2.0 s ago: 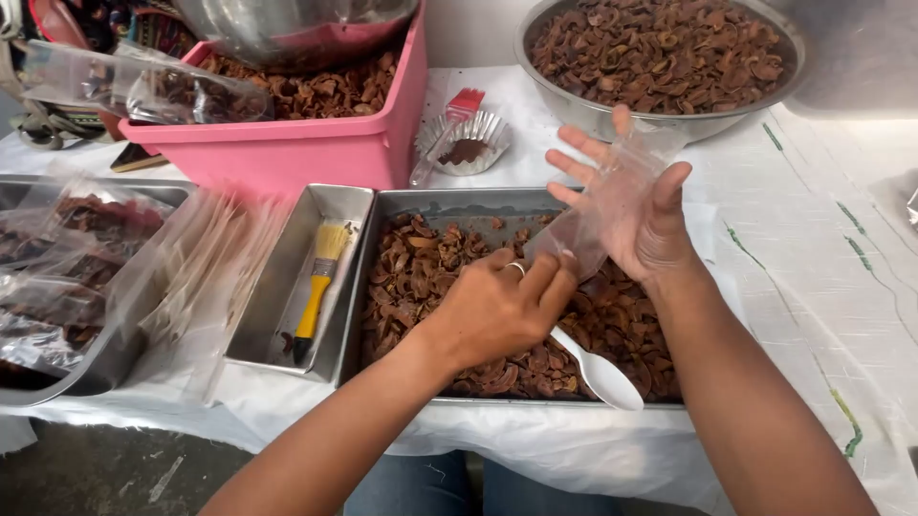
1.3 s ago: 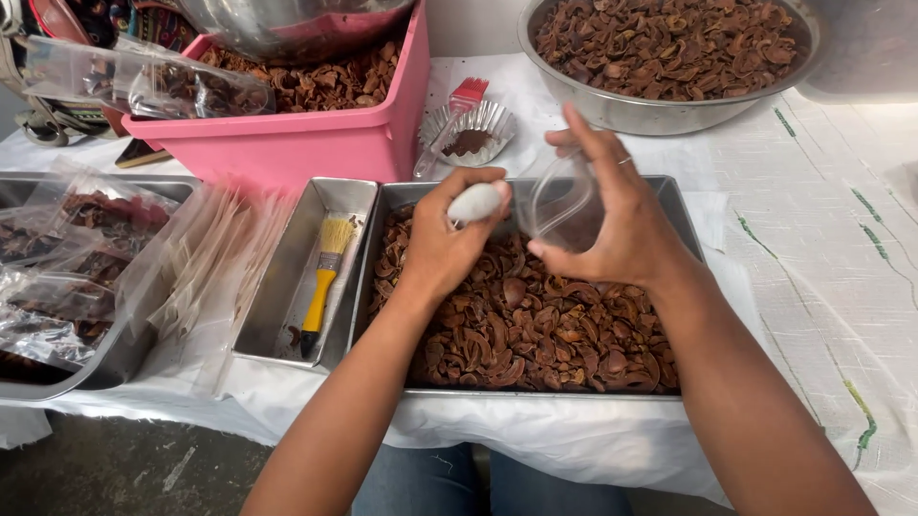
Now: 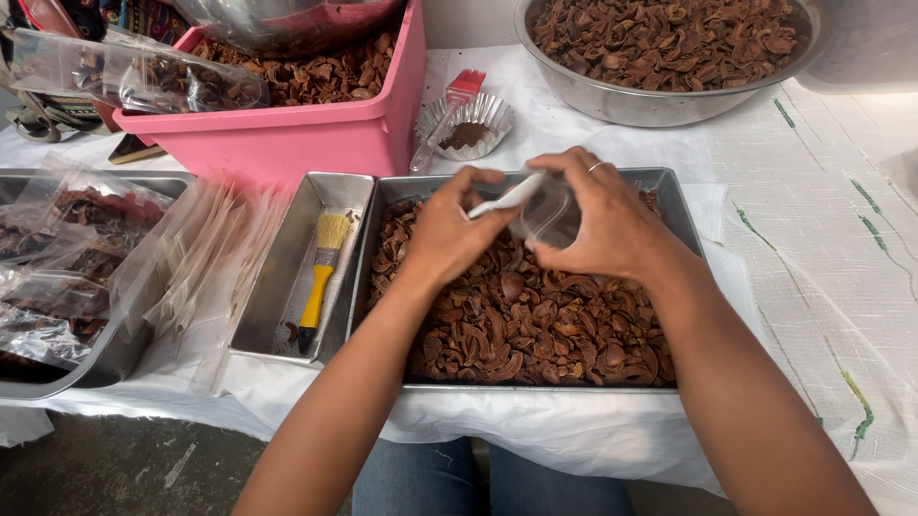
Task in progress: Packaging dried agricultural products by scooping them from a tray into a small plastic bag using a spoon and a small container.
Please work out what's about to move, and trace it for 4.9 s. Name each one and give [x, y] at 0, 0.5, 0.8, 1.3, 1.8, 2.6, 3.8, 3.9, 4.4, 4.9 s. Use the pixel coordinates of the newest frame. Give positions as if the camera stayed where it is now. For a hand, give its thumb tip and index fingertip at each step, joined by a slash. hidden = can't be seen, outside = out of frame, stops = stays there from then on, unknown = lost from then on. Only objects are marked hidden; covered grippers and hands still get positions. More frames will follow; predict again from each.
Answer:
white plastic spoon: [505, 199] [410, 201] [447, 226] [495, 236] [501, 220] [468, 178] [468, 191] [468, 190] [524, 190] [482, 208]
small clear plastic bag: [551, 212] [567, 200] [550, 213] [558, 208] [565, 198] [571, 192] [569, 192] [565, 193] [550, 201] [572, 182]
left hand: [520, 208]/[500, 178] [388, 188]/[376, 182] [432, 213]/[417, 211] [483, 237]/[476, 241] [477, 216]/[479, 223] [449, 192]/[439, 179] [445, 195]/[442, 195] [442, 192]/[437, 193] [496, 195]/[497, 190] [464, 215]/[463, 205]
right hand: [542, 255]/[534, 170] [564, 248]/[562, 164] [555, 259]/[541, 177] [560, 258]/[547, 174] [564, 250]/[554, 164] [555, 241]/[568, 162] [554, 237]/[564, 158] [548, 242]/[562, 164] [525, 244]/[550, 164] [540, 219]/[575, 149]

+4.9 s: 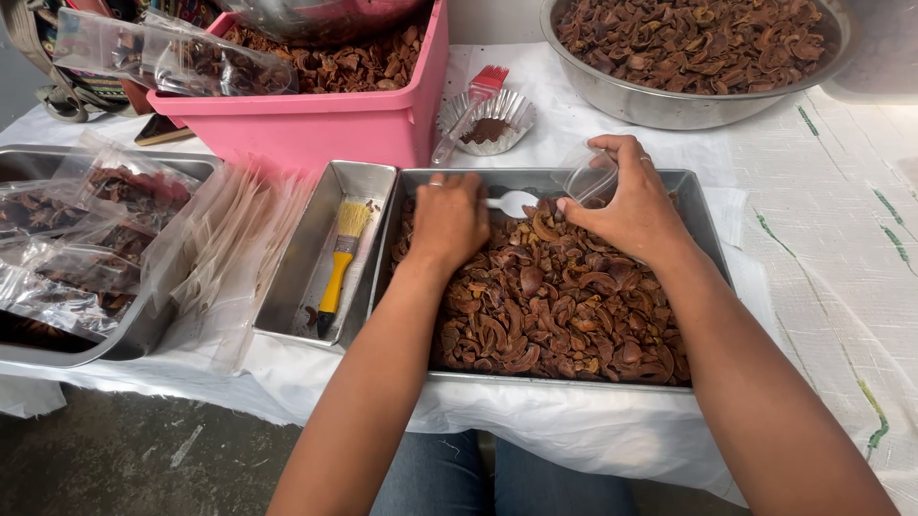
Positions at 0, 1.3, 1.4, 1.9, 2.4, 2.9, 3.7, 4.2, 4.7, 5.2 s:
white plastic spoon: [499, 204] [501, 186] [540, 200] [470, 200] [514, 227] [483, 194] [479, 196] [482, 195] [522, 230] [503, 205]
small clear plastic bag: [592, 181] [572, 202] [569, 204] [595, 183] [590, 192] [583, 198] [593, 187] [594, 183] [593, 187] [599, 180]
left hand: [481, 210]/[481, 200] [480, 197]/[477, 192] [520, 208]/[527, 201] [448, 196]/[440, 187] [498, 218]/[498, 221] [465, 193]/[462, 194] [459, 195]/[455, 183] [467, 196]/[464, 185] [517, 235]/[520, 233] [483, 203]/[477, 206]
right hand: [559, 216]/[597, 148] [556, 248]/[569, 165] [549, 246]/[562, 169] [563, 219]/[596, 150] [558, 228]/[586, 159] [563, 239]/[583, 165] [563, 225]/[595, 155] [565, 220]/[594, 155] [568, 222]/[591, 154] [585, 224]/[598, 150]

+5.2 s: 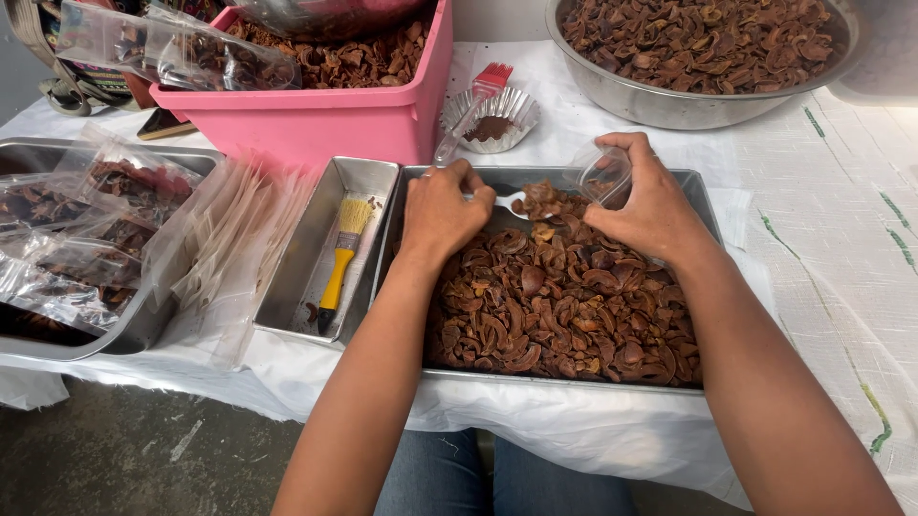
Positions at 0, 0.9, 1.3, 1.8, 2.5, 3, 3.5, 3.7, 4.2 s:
white plastic spoon: [506, 202] [529, 165] [568, 207] [498, 215] [533, 236] [472, 182] [486, 170] [477, 209] [506, 241]
small clear plastic bag: [604, 178] [589, 188] [583, 193] [596, 179] [593, 183] [578, 193] [586, 185] stops
left hand: [486, 200]/[481, 203] [490, 178]/[494, 170] [540, 212]/[544, 210] [478, 210]/[474, 204] [509, 223]/[509, 229] [447, 184]/[442, 185] [459, 181]/[458, 171] [456, 204]/[453, 203] [496, 230]/[492, 238]
right hand: [588, 222]/[603, 148] [564, 227]/[585, 149] [557, 236]/[575, 156] [570, 215]/[591, 142] [565, 215]/[587, 143] [564, 232]/[575, 153] [565, 224]/[584, 150] stops

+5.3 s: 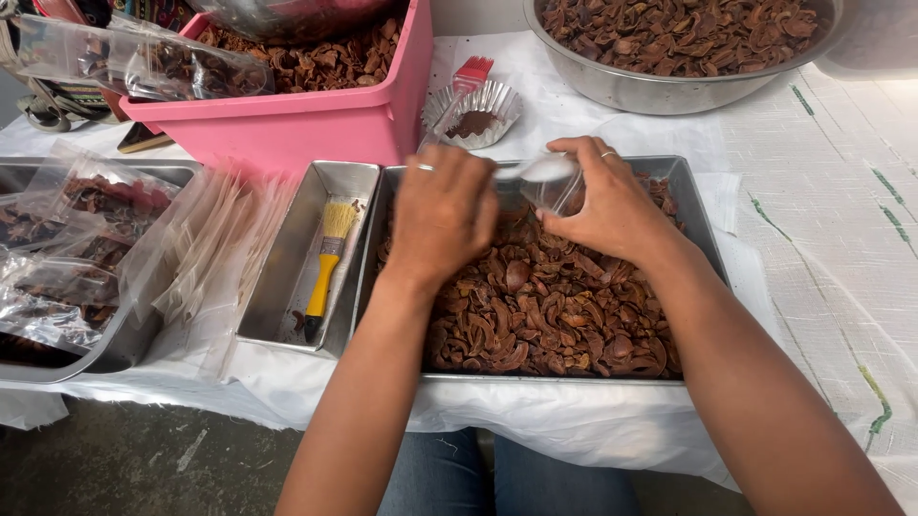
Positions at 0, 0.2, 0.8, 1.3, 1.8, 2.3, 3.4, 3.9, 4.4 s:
white plastic spoon: [522, 171] [465, 174] [509, 229] [497, 213] [511, 192] [488, 153] [488, 210] [509, 227] [515, 223]
small clear plastic bag: [555, 186] [571, 177] [575, 173] [579, 171] [551, 198] [574, 171] [623, 144] [597, 151] [593, 150]
left hand: [483, 184]/[489, 174] [439, 181]/[436, 174] [499, 227]/[502, 232] [466, 203]/[470, 213] [493, 204]/[494, 194] [456, 169]/[454, 160] [469, 207]/[459, 201] [487, 237]/[498, 229] [495, 214]/[500, 220]
right hand: [546, 227]/[558, 153] [550, 220]/[570, 143] [549, 214]/[573, 139] [558, 213]/[578, 135] [541, 237]/[543, 153] [549, 208]/[568, 137] [580, 162]/[638, 75] [575, 196]/[607, 134] [559, 196]/[599, 125]

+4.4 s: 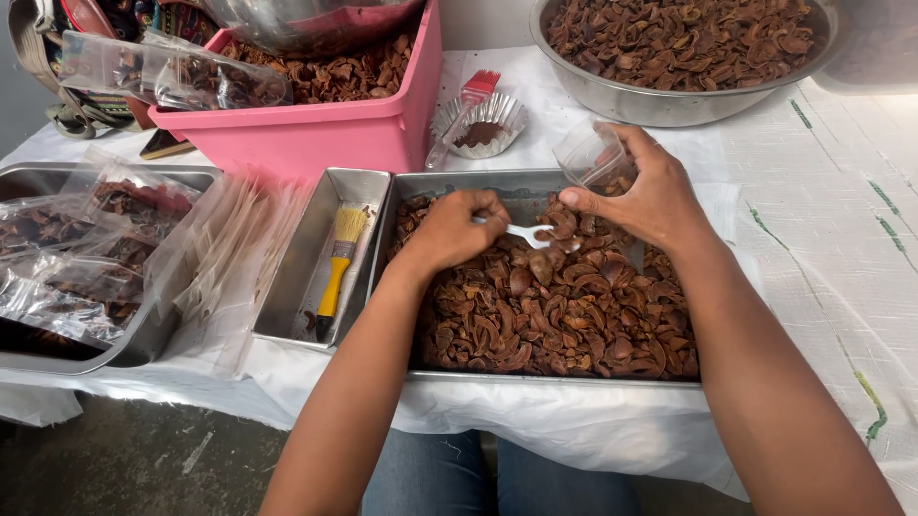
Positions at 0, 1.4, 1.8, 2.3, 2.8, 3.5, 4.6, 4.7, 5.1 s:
white plastic spoon: [521, 231] [525, 234] [523, 233] [471, 185] [511, 164] [507, 151] [510, 205] [504, 203] [511, 224]
small clear plastic bag: [597, 162] [589, 171] [588, 172] [579, 190] [578, 184] [585, 177] [595, 192] stops
left hand: [502, 223]/[506, 228] [516, 238]/[517, 238] [515, 232]/[515, 238] [461, 188]/[454, 191] [488, 174]/[482, 169] [492, 157]/[484, 153] [490, 182]/[487, 172] [483, 179]/[479, 171] [499, 206]/[494, 203]
right hand: [564, 205]/[603, 137] [569, 209]/[599, 148] [570, 209]/[597, 148] [571, 226]/[583, 160] [550, 226]/[582, 161] [558, 210]/[600, 150] [564, 224]/[595, 150] [566, 221]/[594, 149] [571, 218]/[595, 146]

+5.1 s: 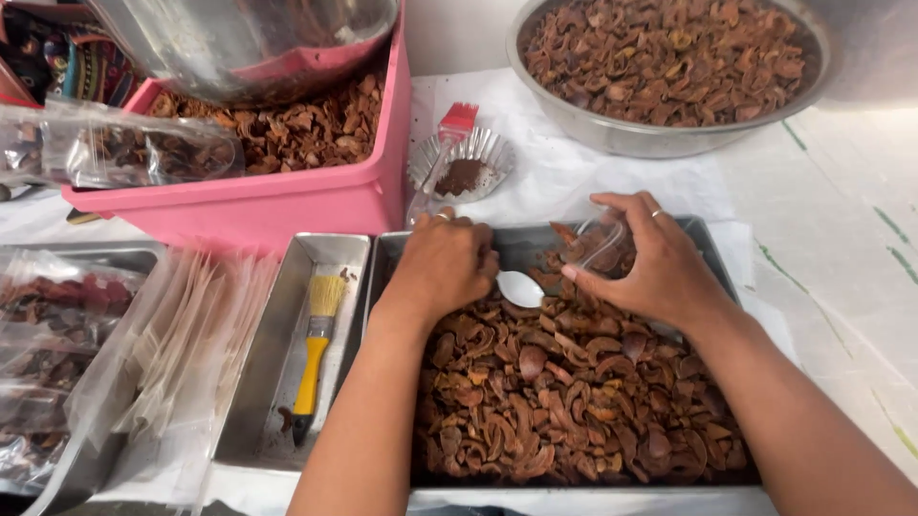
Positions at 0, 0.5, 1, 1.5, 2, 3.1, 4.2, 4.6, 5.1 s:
white plastic spoon: [506, 282] [541, 303] [491, 257] [535, 223] [569, 233] [556, 286] [559, 224] [572, 254] [569, 239]
small clear plastic bag: [602, 247] [617, 244] [588, 262] [608, 238] [605, 245] [622, 236] [602, 242] [611, 262] [612, 243]
left hand: [492, 265]/[485, 259] [522, 310]/[530, 306] [472, 240]/[464, 251] [512, 224]/[506, 226] [546, 243]/[541, 233] [536, 296]/[545, 287] [532, 230]/[521, 233] [549, 251]/[542, 246] [538, 242]/[527, 238]
right hand: [572, 276]/[594, 197] [590, 279]/[604, 197] [584, 299]/[573, 225] [580, 271]/[600, 196] [579, 276]/[593, 195] [592, 271]/[609, 193] [576, 278]/[593, 203] [591, 286]/[587, 229] [585, 278]/[602, 184]

